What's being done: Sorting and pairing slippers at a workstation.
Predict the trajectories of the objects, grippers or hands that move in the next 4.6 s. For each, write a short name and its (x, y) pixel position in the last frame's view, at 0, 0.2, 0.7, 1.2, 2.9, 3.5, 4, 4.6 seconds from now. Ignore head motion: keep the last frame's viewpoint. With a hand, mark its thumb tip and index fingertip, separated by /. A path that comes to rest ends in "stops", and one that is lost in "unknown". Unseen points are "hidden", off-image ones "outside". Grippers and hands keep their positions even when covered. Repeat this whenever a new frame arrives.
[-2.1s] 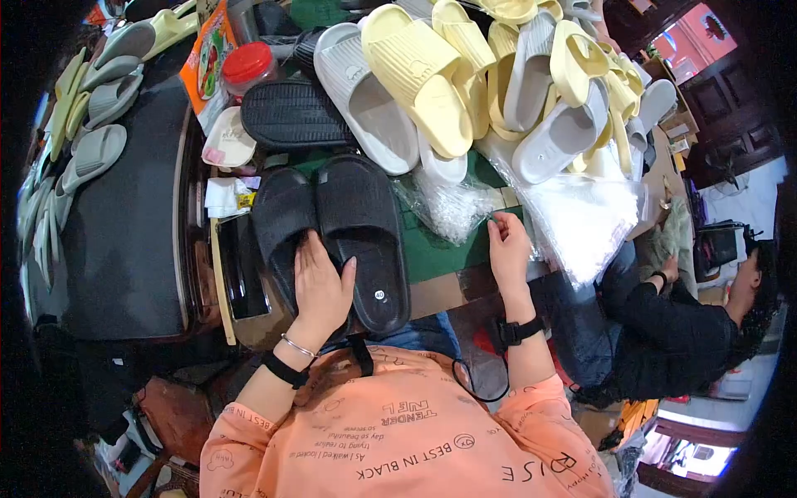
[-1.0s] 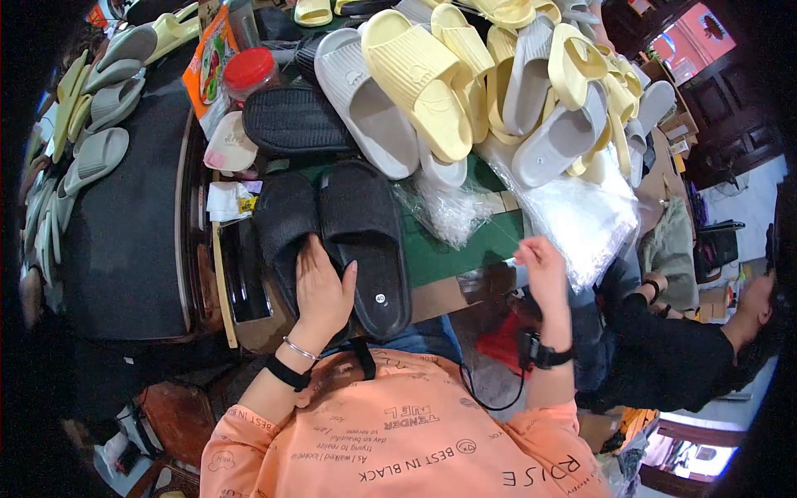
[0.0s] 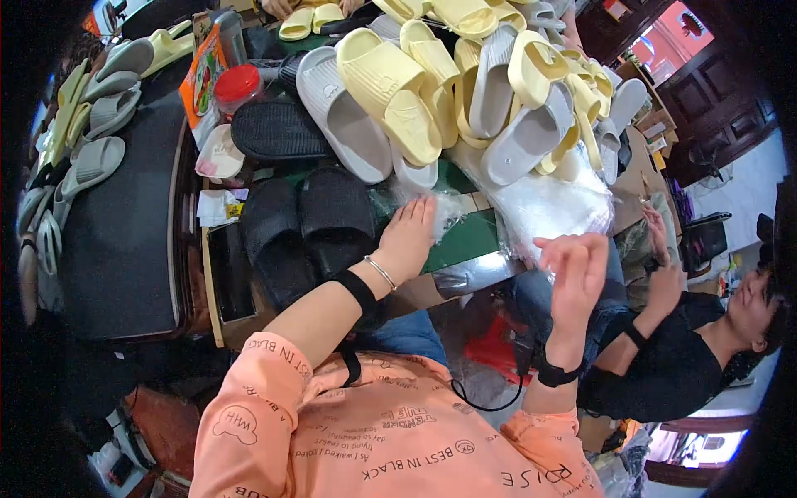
thin clear plastic tie: hidden hidden (423, 236) (306, 272) (371, 337) (361, 331) (367, 289) (353, 288)
left hand: (433, 239)/(434, 199) (427, 238)/(429, 203) (410, 246)/(411, 231) (269, 185)/(270, 185) (290, 192)/(285, 204) (296, 183)/(292, 196) (286, 224)/(278, 197) (293, 193)/(292, 191)
right hand: (591, 250)/(583, 252) (695, 314)/(671, 327) (425, 234)/(431, 224) (313, 279)/(306, 289) (337, 287)/(336, 296) (348, 268)/(345, 276) (392, 275)/(384, 284) (415, 324)/(413, 336)

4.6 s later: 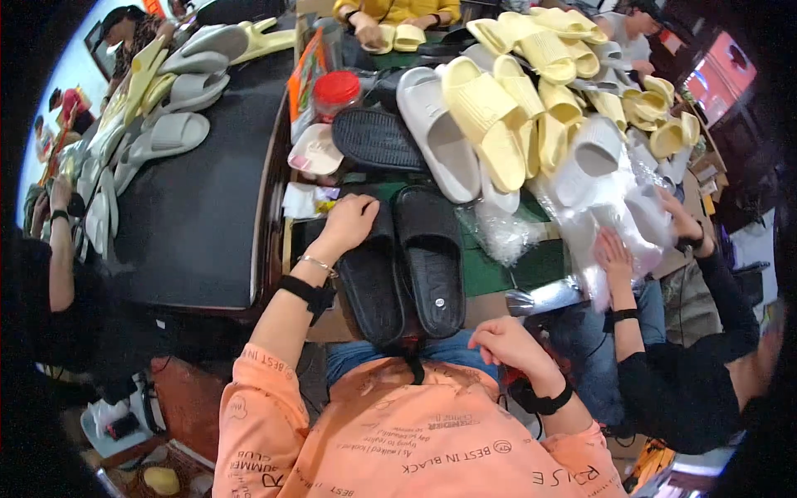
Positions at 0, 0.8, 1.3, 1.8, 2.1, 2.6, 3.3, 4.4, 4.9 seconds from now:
thin clear plastic tie: (426, 299) (408, 297) (416, 312) (420, 308) (422, 318) (400, 285) (389, 272) hidden hidden
right hand: (478, 338)/(474, 350) (466, 330)/(457, 333) (468, 348)/(463, 347) (477, 341)/(469, 335) (470, 343)/(465, 340) (418, 299)/(408, 304) (400, 273)/(390, 271) (411, 320)/(401, 304) (423, 294)/(408, 309)

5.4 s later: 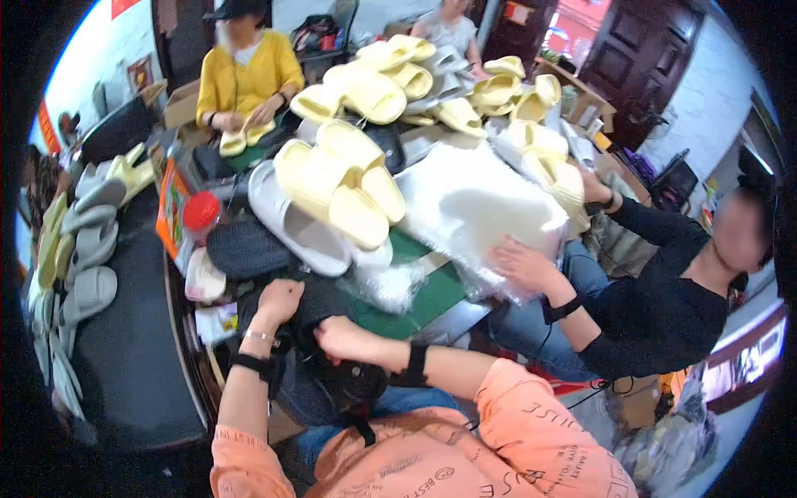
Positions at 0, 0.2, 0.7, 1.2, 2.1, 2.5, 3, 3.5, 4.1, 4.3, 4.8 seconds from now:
left hand: (303, 285)/(297, 293) (301, 283)/(296, 289) (262, 269)/(265, 270) (249, 273)/(250, 264) (279, 274)/(280, 274) (267, 269)/(274, 267) (270, 269)/(274, 265) (268, 270)/(276, 268) (256, 274)/(262, 275) (256, 274)/(261, 275) (255, 275)/(256, 277)
right hand: (318, 333)/(327, 351) (317, 331)/(327, 349) (286, 284)/(287, 277) (272, 277)/(273, 280) (284, 266)/(289, 269) (281, 270)/(285, 269) (282, 270)/(285, 272) (281, 271)/(283, 272) (272, 275)/(274, 275) stops

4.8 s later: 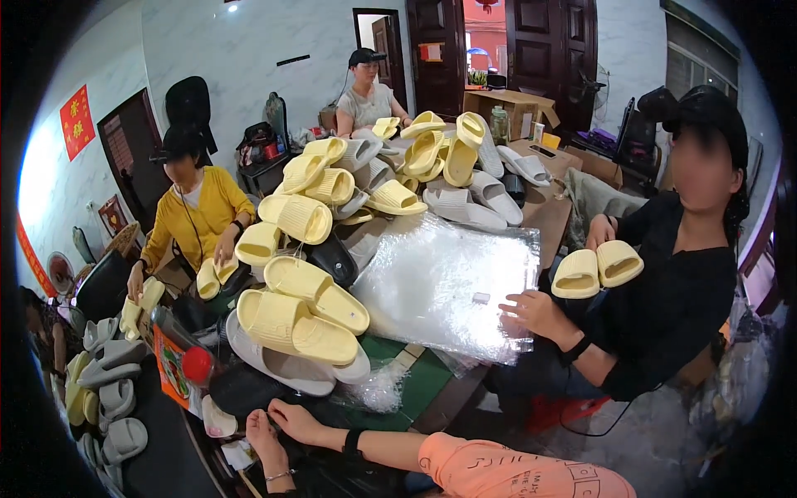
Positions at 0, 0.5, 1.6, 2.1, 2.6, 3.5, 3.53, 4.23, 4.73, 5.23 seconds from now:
pair of black slippers: (336, 476) (336, 476) (336, 476) (336, 476) (336, 476) (313, 449) (312, 449) (286, 327) (372, 258) (370, 262)
left hand: (260, 411)/(262, 412) (264, 411)/(267, 411) (270, 411)/(273, 411) (261, 413)/(263, 416) (263, 411)/(266, 413) (278, 456)/(268, 447) (278, 456)/(268, 447) (266, 455)/(271, 460) (220, 463)/(228, 476) (121, 457)/(127, 465)
right hand: (271, 413)/(272, 409) (274, 410)/(275, 407) (276, 410)/(281, 412) (274, 417)/(276, 415) (275, 415)/(272, 410) (327, 476)/(300, 457) (327, 477)/(301, 458) (319, 380)/(319, 356) (373, 259)/(383, 232) (372, 395)/(364, 373)

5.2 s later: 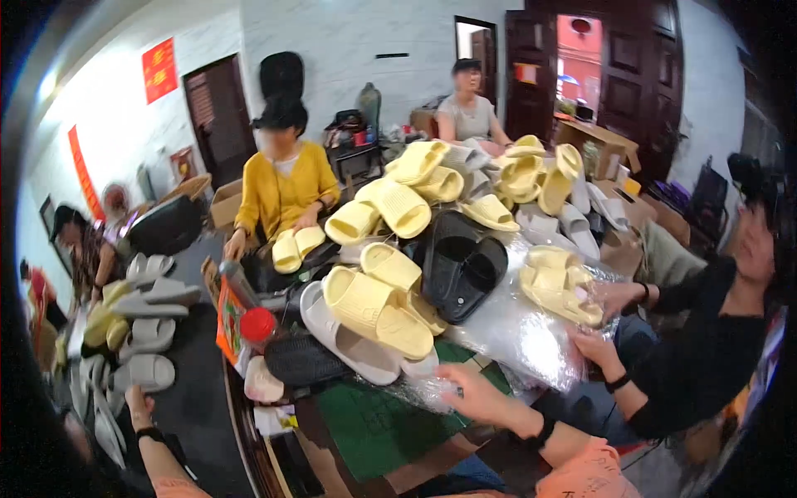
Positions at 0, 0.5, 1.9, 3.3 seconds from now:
pair of grey slippers: (158, 298) (158, 298) (159, 296) (370, 389)
left hand: (130, 382)/(134, 392) (143, 333)/(134, 321) (190, 295)/(173, 284) (312, 436)/(297, 397)
right hand: (440, 392)/(437, 369) (443, 428)/(442, 416) (452, 430)/(451, 419) (388, 381)/(354, 380)

